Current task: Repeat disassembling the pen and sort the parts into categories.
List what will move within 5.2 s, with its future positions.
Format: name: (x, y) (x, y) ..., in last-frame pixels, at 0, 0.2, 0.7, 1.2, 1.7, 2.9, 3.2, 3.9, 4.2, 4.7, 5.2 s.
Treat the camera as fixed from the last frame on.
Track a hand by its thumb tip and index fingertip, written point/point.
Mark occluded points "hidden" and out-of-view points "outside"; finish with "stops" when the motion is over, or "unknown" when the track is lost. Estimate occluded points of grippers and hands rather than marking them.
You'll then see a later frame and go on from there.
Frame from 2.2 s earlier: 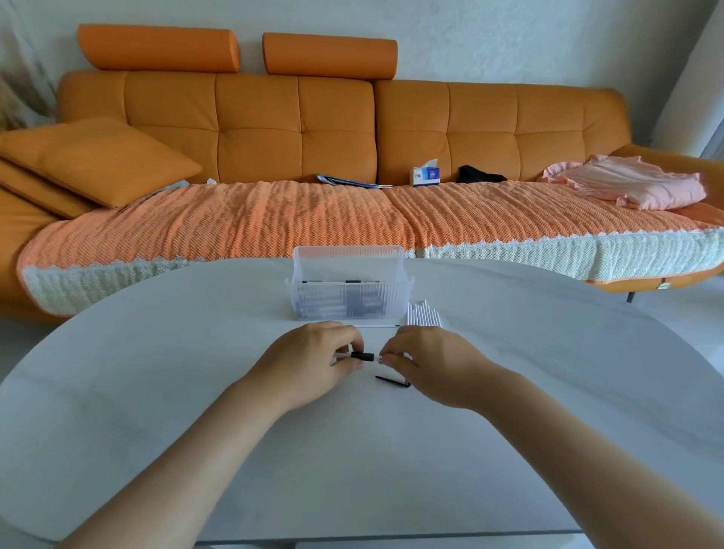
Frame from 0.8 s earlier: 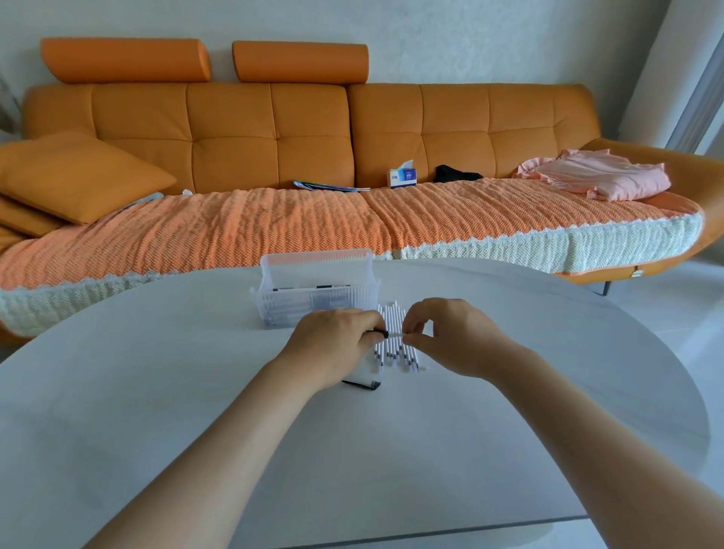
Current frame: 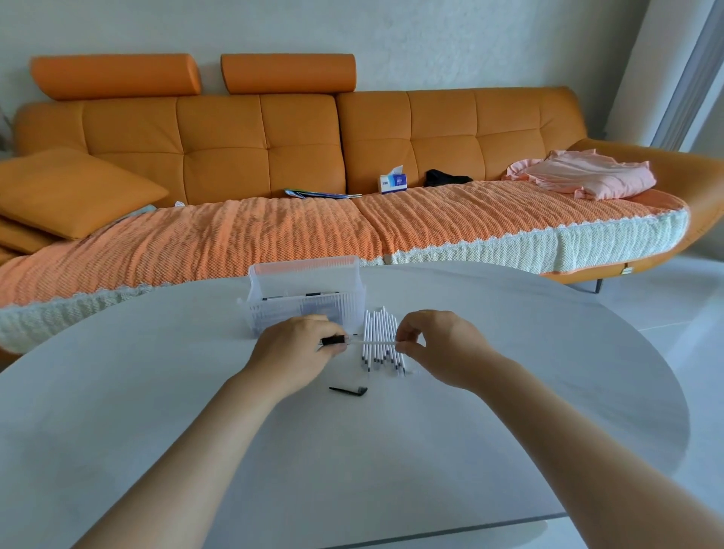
clear pen barrel with black grip: (326, 341) (321, 337) (358, 333) (369, 322) (366, 357) (305, 348) (301, 352) (278, 327) (283, 333) (283, 336) (290, 350)
white ink refill: (372, 342) (369, 341) (389, 345) (406, 327) (409, 333) hidden hidden hidden hidden hidden hidden
white ink refill: (303, 341) (303, 341) (303, 341) (303, 341) (303, 341) (303, 341) (297, 348) (286, 328) (298, 328) (301, 330) (303, 345)
left hand: (346, 339)/(346, 337) (337, 332)/(338, 332) (372, 335)/(375, 331) (375, 325)/(384, 296) (372, 355)/(381, 346) (304, 347)/(304, 349) (289, 347)/(296, 347) (288, 317)/(282, 326) (289, 328)/(293, 330) (296, 331)/(299, 330) (307, 345)/(311, 342)
right hand: (397, 341)/(400, 341) (413, 333)/(413, 333) (407, 350)/(406, 353) (429, 343)/(430, 350) (424, 339)/(421, 345) (340, 339)/(327, 334) (331, 340)/(323, 337) (363, 327)/(339, 332) (372, 329)/(349, 333) (370, 329)/(348, 334) (349, 346)/(335, 334)

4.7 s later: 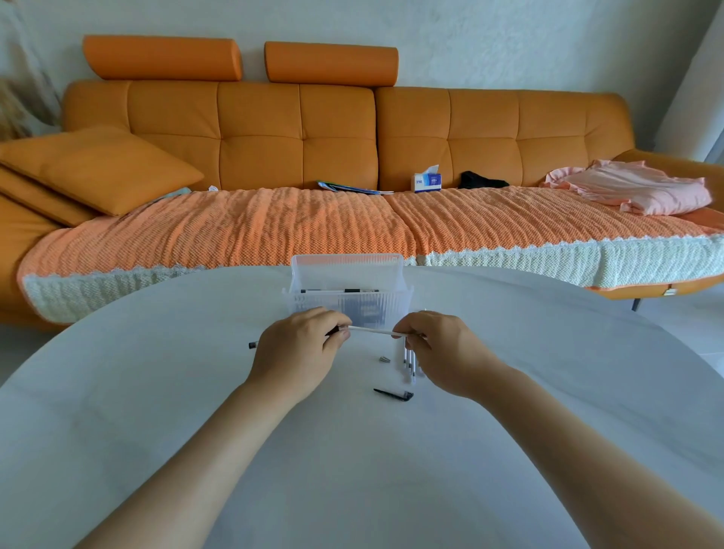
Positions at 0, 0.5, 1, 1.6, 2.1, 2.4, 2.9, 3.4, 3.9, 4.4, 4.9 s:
clear pen barrel with black grip: (330, 332) (337, 346) (346, 352) (348, 357) (344, 346) (337, 348) (337, 353) (338, 352) (338, 356) (343, 358) (343, 361)
silver cone pen tip: (385, 360) (385, 360) (385, 360) (385, 360) (385, 360) (385, 360) (383, 359) (372, 351) (364, 356) (367, 359) (375, 363)
white ink refill: (373, 331) (375, 346) (374, 354) (375, 357) (368, 346) (358, 348) (353, 353) (353, 352) hidden hidden hidden
left hand: (343, 328)/(346, 327) (354, 343)/(357, 340) (374, 353)/(371, 340) (373, 356)/(370, 354) (361, 341)/(357, 347) (354, 344)/(352, 347) (357, 350)/(353, 351) (355, 349)/(356, 351) (358, 356)/(354, 355) (364, 362)/(360, 361) (368, 366)/(364, 366)
right hand: (419, 332)/(395, 335) (396, 348)/(383, 334) (388, 356)/(384, 352) (379, 354)/(379, 357) (390, 344)/(388, 358) (384, 372)/(385, 368) (385, 351)/(379, 356) (375, 353)/(373, 353) (372, 358)/(368, 352) (370, 354)/(368, 360) (365, 363)/(370, 362)

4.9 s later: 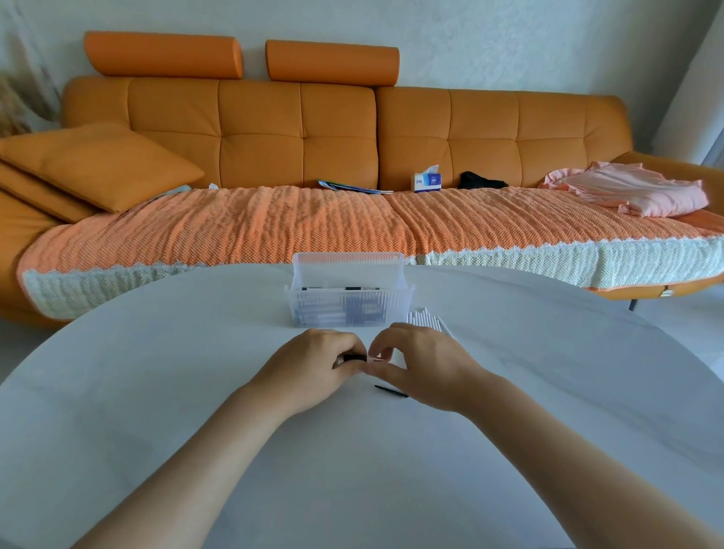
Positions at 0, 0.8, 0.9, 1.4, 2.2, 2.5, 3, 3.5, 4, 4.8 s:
clear pen barrel with black grip: (345, 358) (348, 356) (344, 354) (342, 363) (346, 359) (345, 354) (332, 313) (337, 288) hidden hidden
pen cap with black clip: (391, 389) (391, 389) (391, 389) (402, 366) (388, 362) (370, 357) (357, 314) (349, 286) hidden hidden
left hand: (369, 362)/(365, 362) (365, 362)/(367, 359) (355, 356)/(361, 355) (355, 364)/(362, 362) (361, 361)/(370, 360) (357, 360)/(368, 358) (339, 316)/(337, 312) (320, 319)/(324, 277) (330, 322)/(337, 287) (399, 347)/(391, 339)
right hand: (367, 359)/(371, 358) (379, 361)/(379, 352) (386, 361)/(389, 355) (397, 367)/(402, 362) (375, 358)/(375, 365) (375, 353)/(369, 373) (360, 312)/(343, 309) (361, 275)/(347, 287) (364, 294)/(352, 297) (400, 326)/(412, 345)

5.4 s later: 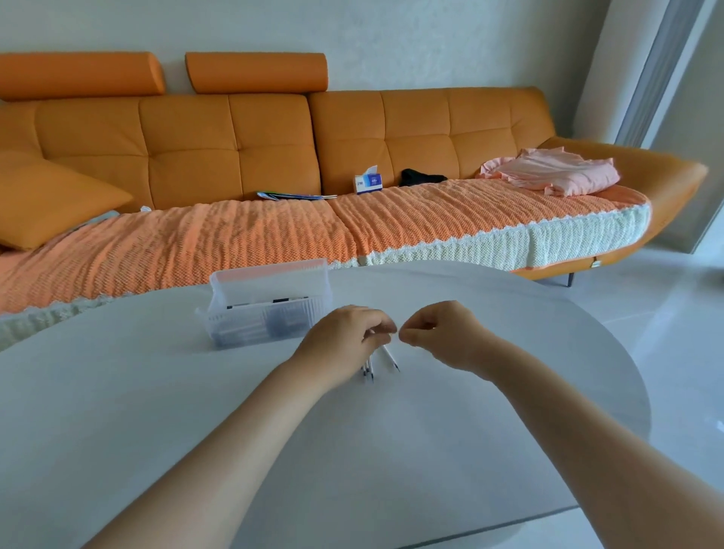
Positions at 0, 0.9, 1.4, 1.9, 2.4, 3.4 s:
white ink refill: (388, 354) (413, 355) (402, 350) (386, 335) hidden hidden
white ink refill: hidden hidden hidden (374, 378) (398, 356) hidden
left hand: (387, 337)/(397, 333) (406, 346)/(410, 351) (392, 338)/(403, 335) (374, 374)/(384, 376) (404, 359)/(406, 358) (409, 357)/(411, 362)
right hand: (401, 332)/(402, 339) (423, 355)/(423, 363) (412, 353)/(414, 350) (394, 369)/(389, 372) (424, 360)/(421, 363) (421, 362)/(423, 367)

